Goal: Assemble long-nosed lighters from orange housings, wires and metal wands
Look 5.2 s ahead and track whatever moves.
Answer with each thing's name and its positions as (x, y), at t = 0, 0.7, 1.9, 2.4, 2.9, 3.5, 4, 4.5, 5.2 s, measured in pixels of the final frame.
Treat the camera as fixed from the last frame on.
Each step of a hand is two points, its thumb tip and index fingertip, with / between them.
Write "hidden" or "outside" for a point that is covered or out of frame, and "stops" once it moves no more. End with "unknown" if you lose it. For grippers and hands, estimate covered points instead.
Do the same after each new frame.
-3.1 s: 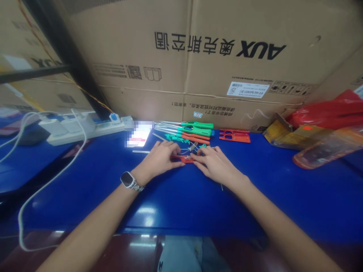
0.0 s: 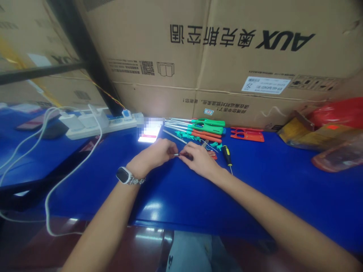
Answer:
left hand: (171, 155)/(177, 155) (175, 154)/(179, 151) (178, 156)/(178, 155) (179, 158)/(179, 155) (171, 157)/(175, 157) (178, 154)/(181, 152) (174, 155)/(180, 153) (176, 152)/(182, 154) (189, 153)/(192, 149)
right hand: (180, 156)/(179, 156) (182, 159)/(175, 158) (182, 155)/(181, 157) (181, 157)/(184, 162) (183, 156)/(179, 156) (184, 154)/(180, 154) (183, 154)/(180, 155) (184, 153)/(181, 155) (211, 157)/(205, 153)

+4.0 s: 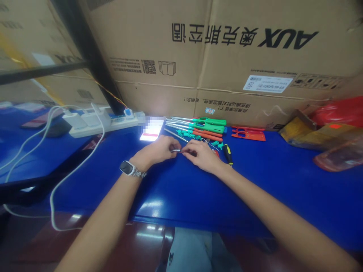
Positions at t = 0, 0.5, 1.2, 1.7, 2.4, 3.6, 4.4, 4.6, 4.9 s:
open orange lighter housing: (196, 153) (196, 153) (204, 154) stops
left hand: (174, 153)/(181, 151) (177, 150)/(183, 153) (190, 152)/(193, 148) (195, 155)/(194, 150) (193, 155)/(193, 153) (202, 154)/(201, 155) (202, 154)/(201, 153) (203, 159)/(202, 152) (200, 161)/(197, 162)
right hand: (184, 153)/(181, 153) (185, 151)/(182, 153) (212, 156)/(206, 151) (211, 154)/(210, 156) (213, 154)/(210, 156) (210, 156)/(208, 157) (209, 157)/(203, 152) (213, 156)/(205, 154) (213, 156)/(206, 153)

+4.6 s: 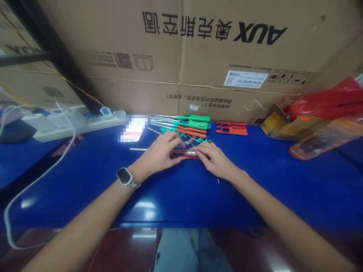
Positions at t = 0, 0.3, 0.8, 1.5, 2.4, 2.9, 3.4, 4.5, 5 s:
left hand: (186, 157)/(185, 150) (184, 160)/(181, 160) (181, 159)/(178, 160) (179, 157)/(173, 160) (183, 157)/(182, 154) (188, 154)/(187, 153) (177, 144)/(177, 144) (172, 143)/(175, 139) (169, 142)/(171, 139)
right hand: (196, 153)/(189, 152) (196, 153)/(190, 151) (194, 156)/(192, 154) (194, 156)/(189, 147) (198, 156)/(190, 149) (200, 159)/(193, 152) (196, 145)/(193, 144) (193, 132)/(197, 136) (195, 143)/(194, 144)

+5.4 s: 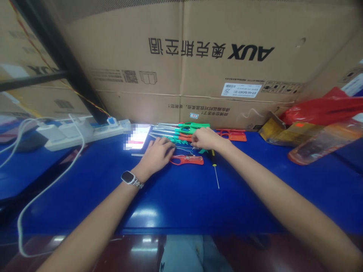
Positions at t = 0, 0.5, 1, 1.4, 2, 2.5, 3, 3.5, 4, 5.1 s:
small igniter with white wires: (191, 147) (191, 150) (189, 151) (181, 152) (185, 154) (172, 173) (179, 163) (185, 154) (189, 151) (182, 150)
left hand: (173, 148)/(175, 147) (189, 156)/(184, 152) (183, 152)/(184, 152) (166, 153)/(171, 147) (186, 153)/(188, 152) (178, 165)/(177, 162) (185, 172)/(184, 173) (183, 154)/(182, 153) (184, 148)/(185, 147) (167, 141)/(169, 142)
right hand: (193, 144)/(195, 146) (190, 142)/(193, 145) (193, 143)/(195, 145) (190, 150)/(192, 150) (187, 158)/(188, 153) (196, 148)/(196, 150) (205, 145)/(204, 149) (202, 150)/(199, 151) (212, 149)/(211, 148) (189, 141)/(186, 142)

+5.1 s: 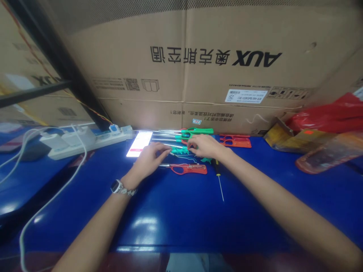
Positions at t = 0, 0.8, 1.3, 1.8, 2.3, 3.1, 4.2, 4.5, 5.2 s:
assembled orange long-nosed lighter: (187, 143) (188, 143) (195, 148) stops
left hand: (170, 150)/(172, 151) (177, 154)/(180, 151) (185, 162)/(187, 159) (187, 164)/(189, 163) (188, 164)/(189, 164) (165, 162)/(171, 161) (178, 166)/(179, 165) (178, 163)/(178, 163) (177, 164)/(178, 163)
right hand: (192, 148)/(190, 150) (191, 150)/(191, 154) (194, 163)/(194, 165) (193, 165)/(191, 166) (190, 166)/(185, 161) (194, 166)/(191, 166) (196, 163)/(194, 162) (195, 164)/(190, 160) (193, 164)/(191, 162)

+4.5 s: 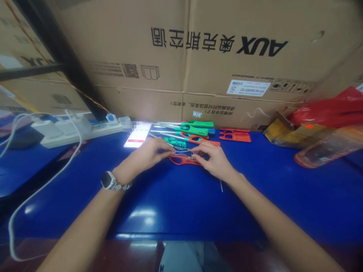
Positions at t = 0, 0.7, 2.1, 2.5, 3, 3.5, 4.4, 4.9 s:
left hand: (177, 153)/(177, 154) (177, 154)/(177, 152) (184, 163)/(187, 160) (184, 164)/(187, 161) (171, 154)/(171, 145) (164, 156)/(169, 156) stops
right hand: (194, 155)/(189, 150) (192, 155)/(190, 152) (189, 164)/(184, 163) (189, 164)/(185, 164) (191, 160)/(187, 161) (195, 163)/(191, 165) (190, 162)/(187, 165) (188, 161)/(184, 161)

